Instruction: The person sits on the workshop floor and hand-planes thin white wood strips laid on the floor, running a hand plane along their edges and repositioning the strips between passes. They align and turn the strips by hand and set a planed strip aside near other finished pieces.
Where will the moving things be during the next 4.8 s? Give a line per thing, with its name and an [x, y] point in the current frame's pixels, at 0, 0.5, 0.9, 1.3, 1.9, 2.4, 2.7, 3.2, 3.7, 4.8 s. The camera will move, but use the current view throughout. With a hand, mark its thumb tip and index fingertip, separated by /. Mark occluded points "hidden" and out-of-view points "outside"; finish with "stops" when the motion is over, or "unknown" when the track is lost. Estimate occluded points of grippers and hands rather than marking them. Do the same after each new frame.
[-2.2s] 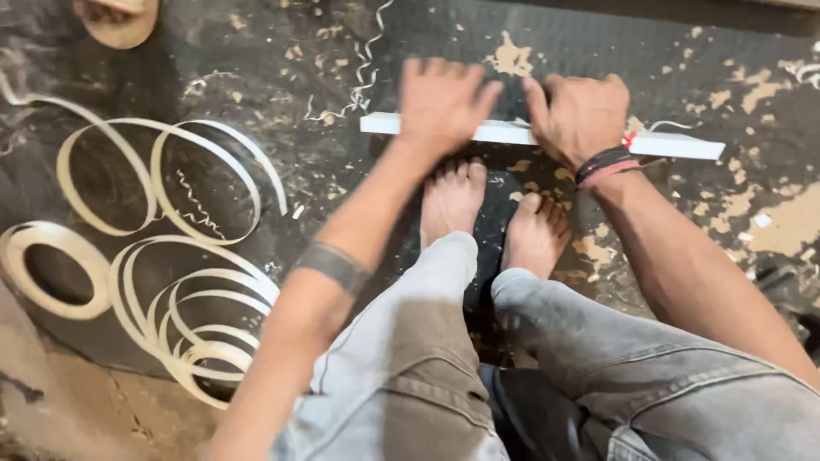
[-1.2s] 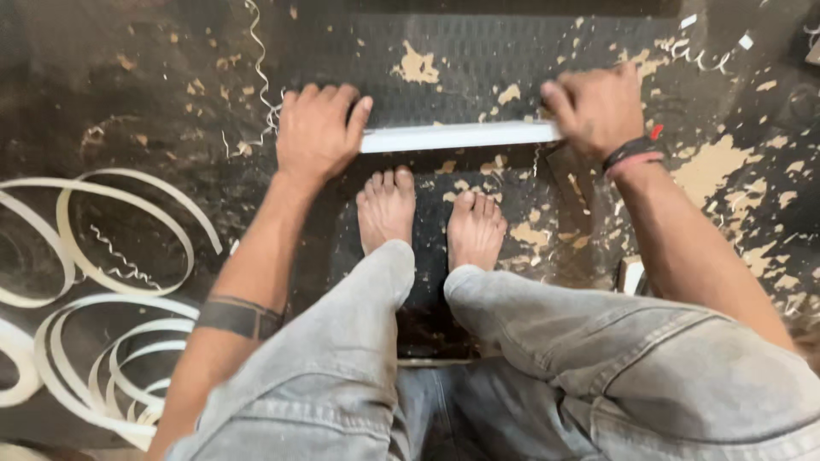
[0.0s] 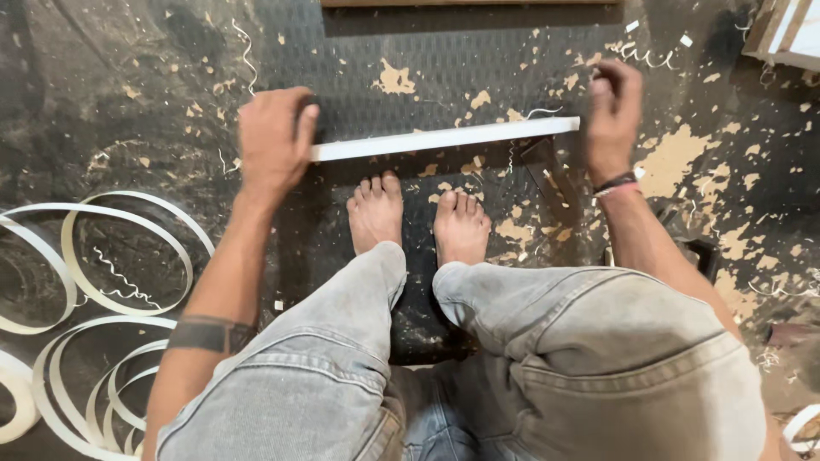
marble-patterned narrow board: [429, 141] [430, 139] [432, 139] [433, 139] [432, 138] [431, 139] [427, 149] [524, 69] [380, 128] [387, 158]
flat metal plane blade: [553, 179] [553, 179] [553, 179] [553, 179] [553, 179] [553, 179] [553, 164] [530, 182] [522, 161] [540, 145]
left hand: [313, 110]/[306, 94] [282, 152]/[283, 148] [284, 152]/[286, 148] [285, 152]/[286, 148] [284, 153]/[286, 148] [285, 155]/[284, 150] [373, 171]/[385, 137] [411, 145]/[423, 91] [216, 145]/[279, 121] [274, 169]/[237, 130]
right hand: [588, 86]/[598, 70] [583, 117]/[578, 119] [587, 119]/[579, 120] [579, 122]/[589, 121] [584, 120]/[577, 123] [593, 124]/[597, 135] [553, 164]/[579, 147] [528, 178]/[540, 169] [524, 133]/[522, 120] [548, 129]/[543, 121]

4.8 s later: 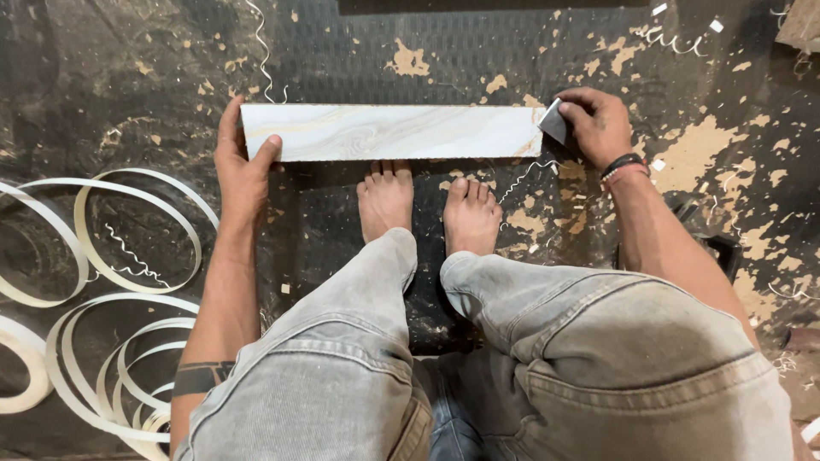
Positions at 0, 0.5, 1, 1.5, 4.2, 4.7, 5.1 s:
marble-patterned narrow board: [395, 132] [388, 124] [430, 120] [433, 141] hidden hidden hidden
marble-patterned narrow board with raw edge: hidden hidden hidden hidden outside outside [521, 112]
flat metal plane blade: [557, 125] [553, 124] [357, 32] [598, 121] hidden [615, 159] [615, 159]
long curled white edge banding strip: [83, 230] [83, 230] [83, 230] [83, 230] [112, 189] [92, 261] [112, 284]
left hand: [277, 139]/[240, 97] [274, 126]/[228, 79] [355, 103]/[295, 33] [328, 130]/[288, 71] [334, 176]/[335, 160] [335, 172]/[335, 163] [348, 196]/[350, 183]
right hand: [566, 107]/[561, 98] [548, 103]/[544, 103] outside/[413, 6] [569, 140]/[597, 94] outside [559, 16]/[562, 4] [469, 109]/[458, 93]

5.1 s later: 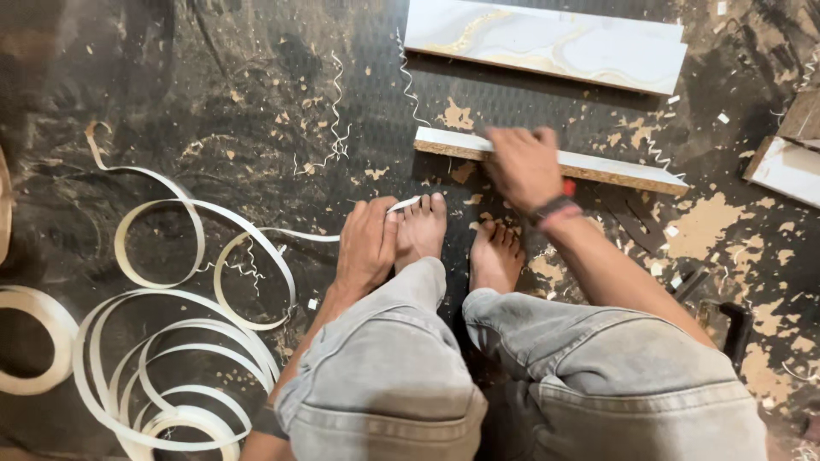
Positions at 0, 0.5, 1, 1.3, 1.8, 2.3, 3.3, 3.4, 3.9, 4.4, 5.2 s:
marble-patterned narrow board with raw edge: [548, 163] [495, 150] [454, 151] [458, 156] [459, 159] [460, 158] [462, 152] [461, 154] [451, 154] stops
old clothes iron with black handle: [711, 314] [711, 314] [711, 314] [711, 314] [711, 314] [711, 314] [711, 314] [701, 310] [675, 281] [642, 170] [630, 164]
long curled white edge banding strip: [208, 250] [226, 249] [247, 214] [261, 223] [250, 211] [274, 205] [273, 208] [271, 209] [273, 208] [275, 203] [275, 202]
left hand: [393, 214]/[395, 203] [436, 197]/[434, 181] [470, 172]/[475, 151] [452, 171]/[449, 147] [344, 163]/[343, 146] [520, 172]/[530, 153] [534, 155]/[541, 147] [535, 156]/[543, 147] [542, 152]/[540, 142] [539, 157]/[538, 139] [539, 156]/[532, 144]
right hand: [503, 155]/[495, 142] [557, 161]/[550, 148] [487, 171]/[487, 147] [534, 157]/[530, 146] [592, 165]/[594, 153] [590, 161]/[592, 150] [726, 317]/[734, 325] [727, 323]/[731, 333] [727, 267]/[709, 270] [704, 140]/[689, 161] [686, 133]/[677, 160]

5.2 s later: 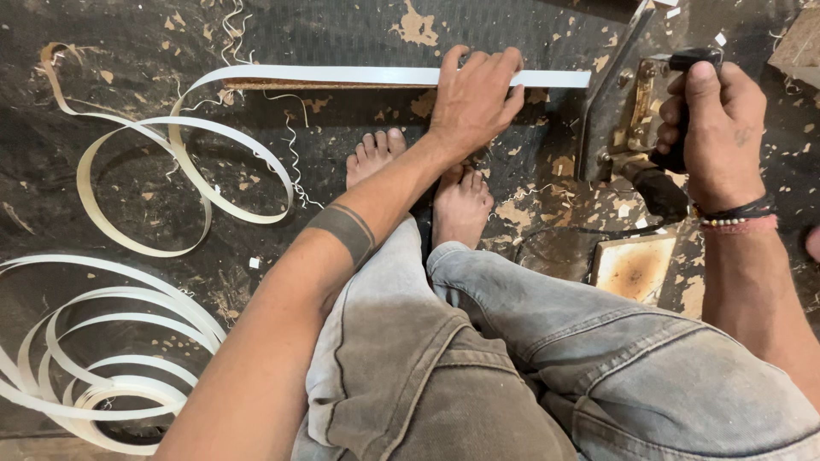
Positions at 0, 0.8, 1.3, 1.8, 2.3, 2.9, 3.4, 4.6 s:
marble-patterned narrow board with raw edge: [407, 81] [406, 79] [403, 80] [399, 80] [402, 81] [415, 86] [414, 81] [469, 75]
old clothes iron with black handle: [641, 105] [629, 99] [619, 95] [613, 92] [566, 85] [509, 98] [553, 85] [652, 79]
long curled white edge banding strip: [179, 147] [179, 147] [179, 147] [177, 147] [182, 151] [179, 147] [178, 148] [214, 134]
left hand: [519, 85]/[511, 69] [520, 84]/[512, 64] [520, 83]/[512, 62] [520, 84]/[514, 57] [499, 90]/[492, 68] [389, 94]/[385, 76] [382, 94]/[381, 79] [382, 82]/[382, 66]
right hand: [700, 61]/[679, 95] [693, 58]/[674, 89] [679, 48]/[665, 79] [663, 42]/[653, 74] [592, 29]/[605, 25] [515, 39]/[516, 30] [573, 25]/[579, 12] [689, 29]/[694, 34]

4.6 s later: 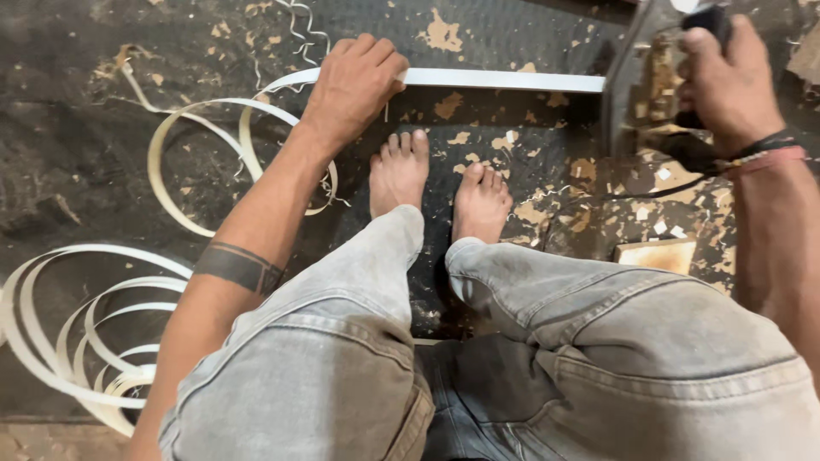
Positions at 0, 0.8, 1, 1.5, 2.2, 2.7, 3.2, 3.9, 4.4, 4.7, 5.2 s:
marble-patterned narrow board with raw edge: [480, 81] [501, 80] [482, 76] [506, 90] [495, 81] stops
old clothes iron with black handle: [653, 83] [394, 75] [478, 82] [626, 83] [375, 80] [341, 83] [325, 87] [341, 87] stops
long curled white edge banding strip: [246, 131] [225, 127] [227, 137] [232, 127] [233, 134] [235, 156] [228, 159] [233, 162] [228, 166] [253, 167] [219, 194]
left hand: [398, 86]/[399, 71] [343, 76]/[332, 57] [346, 77]/[333, 57] [371, 70]/[362, 45] [339, 77]/[330, 55] [332, 60]/[317, 52] [322, 58]/[311, 52] [322, 55]/[310, 52] [326, 60]/[313, 56] [274, 74]/[267, 69] [287, 85]/[285, 54]
right hand: [692, 37]/[698, 42] [396, 22]/[403, 13] [500, 35]/[507, 28] [667, 45]/[680, 48] [380, 21]/[387, 32] [354, 19]/[365, 16] [343, 22]/[354, 1] [353, 23]/outside [352, 22]/outside [353, 21]/outside [355, 25]/[379, 8]

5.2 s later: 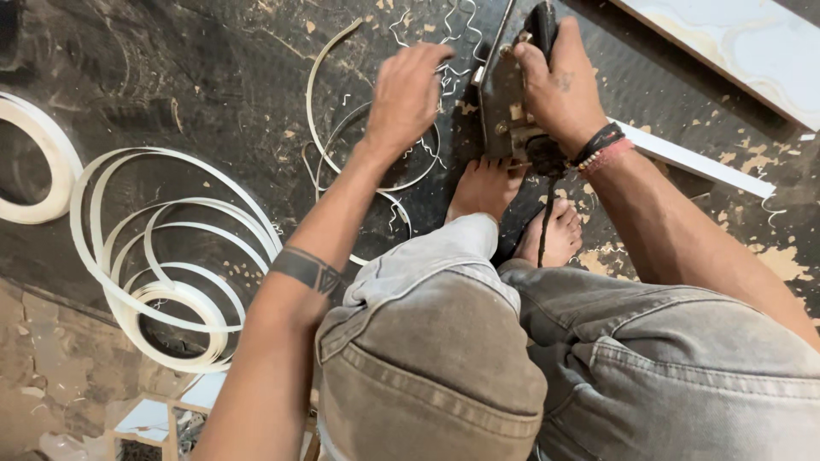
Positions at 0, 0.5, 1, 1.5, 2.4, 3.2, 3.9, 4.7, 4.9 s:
marble-patterned narrow board with raw edge: [621, 133] [610, 129] [610, 128] [628, 135] [620, 133] [637, 140] [607, 133] [589, 143] [598, 143]
old clothes iron with black handle: [515, 92] [669, 159] [670, 152] [495, 98] [786, 206] [743, 373] stops
left hand: [433, 76]/[446, 49] [485, 83]/[490, 68] [483, 80]/[486, 67] [431, 88]/[431, 52] [493, 94]/[502, 79] [583, 114]/[607, 83] [540, 48]/[522, 42] [573, 97]/[559, 79] [563, 95]/[554, 82]
right hand: [525, 45]/[548, 37] [697, 132]/[710, 124] [699, 123]/[712, 117] [491, 59]/[513, 44] outside [741, 246]/[757, 245] [614, 88]/[612, 123] [700, 128]/[678, 160] [595, 88]/[594, 115]

